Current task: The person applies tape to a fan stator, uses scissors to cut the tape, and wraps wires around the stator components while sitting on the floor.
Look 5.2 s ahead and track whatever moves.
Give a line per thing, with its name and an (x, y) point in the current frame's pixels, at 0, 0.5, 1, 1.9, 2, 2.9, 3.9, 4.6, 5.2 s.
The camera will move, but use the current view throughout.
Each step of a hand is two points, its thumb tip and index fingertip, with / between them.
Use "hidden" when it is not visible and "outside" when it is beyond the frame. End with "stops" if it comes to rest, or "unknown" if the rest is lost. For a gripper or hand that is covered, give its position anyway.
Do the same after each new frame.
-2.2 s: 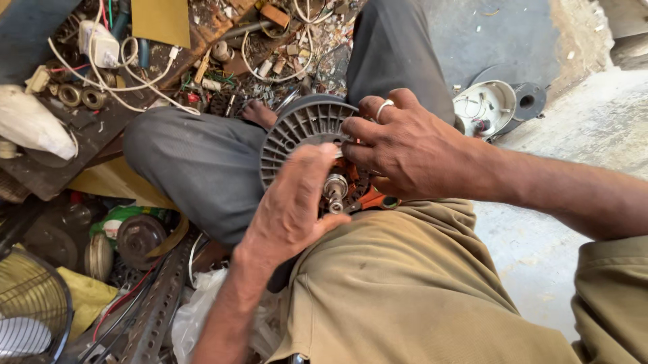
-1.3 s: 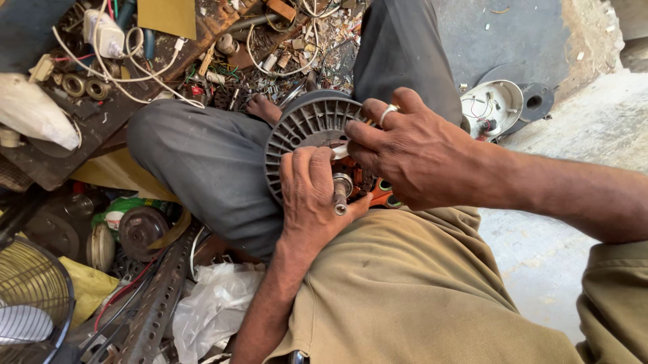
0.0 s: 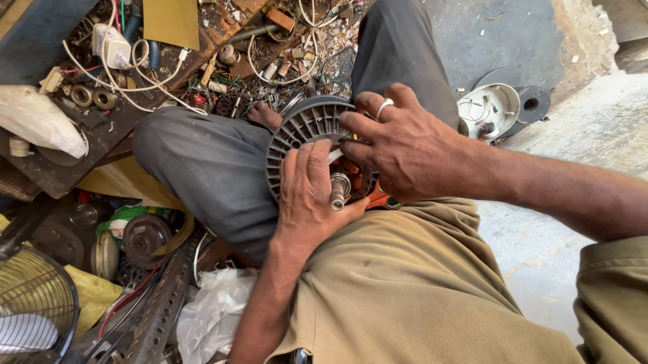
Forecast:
roll of tape: hidden hidden (362, 141) hidden hidden hidden hidden (370, 118) (368, 119)
left hand: (365, 201)/(329, 140) (371, 196)/(329, 148) (339, 212)/(347, 147) (363, 222)/(322, 147) (351, 225)/(333, 149) (361, 203)/(334, 152) (355, 218)/(337, 143) (364, 206)/(332, 138) (366, 210)/(331, 133)
right hand: (376, 173)/(346, 148) (387, 178)/(346, 154) (376, 185)/(349, 151) (385, 171)/(356, 150) (389, 179)/(353, 148) (389, 167)/(352, 155) (384, 168)/(343, 137) (343, 180)/(341, 169) (343, 176)/(346, 169)

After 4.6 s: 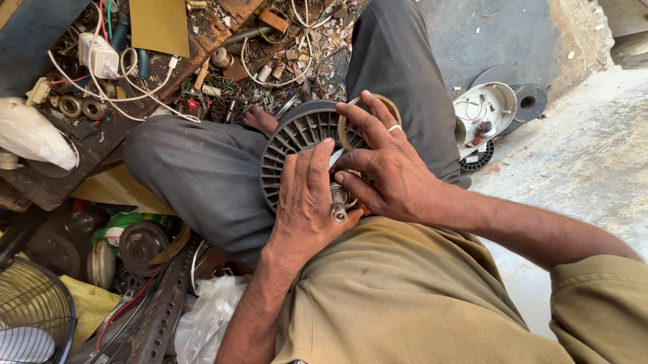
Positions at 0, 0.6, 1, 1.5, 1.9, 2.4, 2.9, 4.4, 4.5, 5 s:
roll of tape: (367, 119) (364, 120) (369, 124) (364, 134) (367, 126) (368, 127) (368, 127) (378, 190) (378, 191) (384, 187)
left hand: (363, 207)/(329, 140) (365, 211)/(328, 136) (311, 187)/(324, 150) (304, 204)/(313, 193) (322, 173)/(319, 146) (321, 175)/(325, 143) (324, 173)/(326, 142) (325, 174)/(343, 162) (333, 172)/(343, 163) (344, 172)/(337, 178)
right hand: (341, 182)/(339, 171) (341, 178)/(344, 171) (375, 168)/(376, 141) (373, 173)/(338, 147) (369, 171)/(370, 152) (347, 183)/(357, 172) (350, 178)/(350, 168) (366, 209)/(354, 167) (357, 194)/(354, 168) (356, 178)/(361, 171)

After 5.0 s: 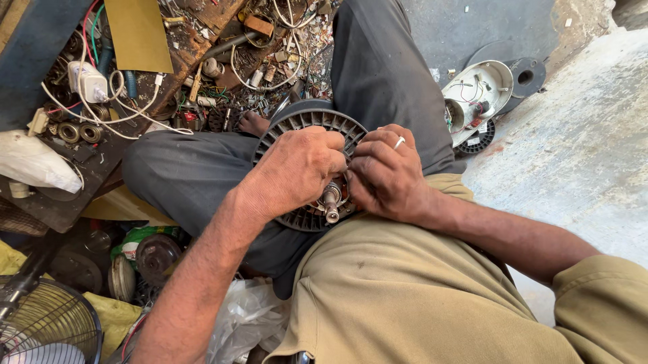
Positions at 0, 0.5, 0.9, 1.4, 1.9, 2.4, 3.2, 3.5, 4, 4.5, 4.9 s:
fan stator with metal shaft: (333, 191) (333, 191) (332, 193) (324, 186) (329, 179) (327, 171) (319, 185) (325, 184) (325, 182) stops
roll of tape: (377, 179) (382, 176) (415, 152) (404, 124) stops
left hand: (336, 167)/(330, 174) (338, 168)/(335, 173) (331, 181)/(353, 181) (316, 236)/(276, 176) (338, 227)/(285, 173) (325, 218)/(321, 209) (340, 204)/(281, 179) (343, 227)/(285, 186) (338, 212)/(312, 182) (306, 213)/(288, 201) (345, 204)/(328, 190)
right hand: (349, 173)/(353, 165) (383, 143)/(381, 146) (389, 103)/(399, 113) (353, 203)/(332, 147) (361, 208)/(328, 161) (360, 181)/(340, 167) (344, 215)/(324, 181) (347, 219)/(334, 182) (351, 189)/(317, 172) (344, 187)/(335, 178) (341, 186)/(323, 157)

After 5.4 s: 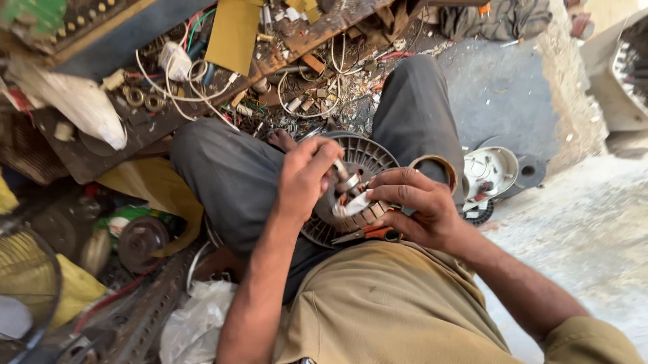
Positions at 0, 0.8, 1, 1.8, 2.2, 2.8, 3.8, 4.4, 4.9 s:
roll of tape: (431, 176) (431, 176) (431, 176) (431, 176) (431, 176) (403, 36) hidden hidden hidden
left hand: (332, 147)/(338, 155) (354, 206)/(350, 173) (360, 206)/(353, 181) (357, 212)/(341, 185) (314, 218)/(284, 176) (262, 189)/(254, 181) (270, 175)/(261, 169) (360, 220)/(354, 207) (363, 213)/(358, 205)
right hand: (377, 222)/(372, 194) (374, 211)/(368, 182) (374, 211)/(367, 181) (367, 217)/(363, 190) (410, 185)/(417, 144) (365, 83)/(371, 16) unknown

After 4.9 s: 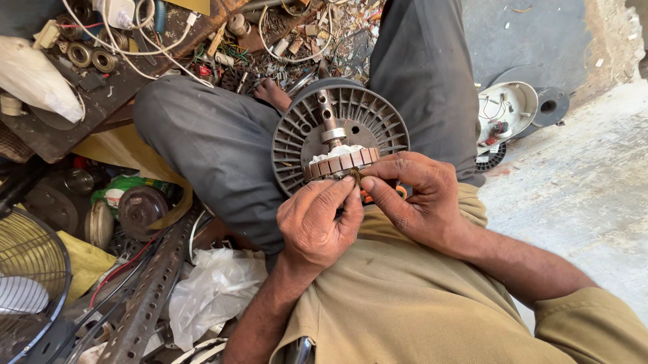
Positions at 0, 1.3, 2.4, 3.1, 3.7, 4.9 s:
fan stator with metal shaft: (340, 162) (342, 171) (335, 174) (335, 176) (332, 177) (320, 148)
left hand: (357, 187)/(349, 179) (318, 190)/(314, 170) (328, 186)/(314, 170) (327, 184)/(318, 173) (317, 187)/(314, 185) (306, 168)/(288, 150)
right hand: (369, 181)/(367, 173) (381, 187)/(378, 161) (365, 200)/(363, 186) (368, 203)/(358, 191) (365, 204)/(357, 191) (372, 148)/(368, 122)

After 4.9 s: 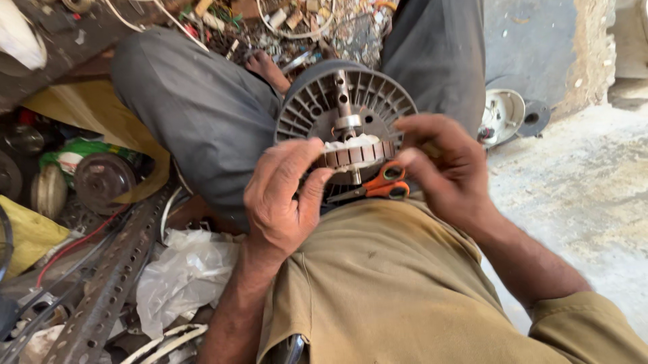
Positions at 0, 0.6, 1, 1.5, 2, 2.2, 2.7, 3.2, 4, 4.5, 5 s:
fan stator with metal shaft: (353, 153) (355, 155) (355, 155) (355, 155) (359, 156) (360, 159) (354, 172) (363, 174) (362, 174) (366, 169) (366, 169)
small yellow insulation paper piece: hidden (373, 189) (368, 175) (371, 176) (374, 174) (373, 164) (374, 168) (371, 176) (373, 172) (402, 163) (402, 163)
small yellow insulation paper piece: hidden hidden hidden hidden hidden hidden hidden hidden hidden outside (335, 66)
left hand: (331, 173)/(317, 151) (367, 200)/(360, 185) (359, 187)/(347, 170) (361, 186)/(357, 172) (361, 181)/(358, 172) (365, 175)/(344, 159) (364, 184)/(327, 133) (364, 187)/(365, 173) (349, 186)/(344, 162) outside unknown
right hand: (401, 159)/(402, 131) (384, 205)/(381, 167) (386, 185)/(386, 172) (378, 196)/(383, 167) (376, 184)/(385, 156) (372, 177)/(390, 153) (374, 186)/(384, 146) (381, 187)/(381, 171) (377, 180)/(382, 165) (444, 152)/(462, 116) (458, 169)/(472, 142)

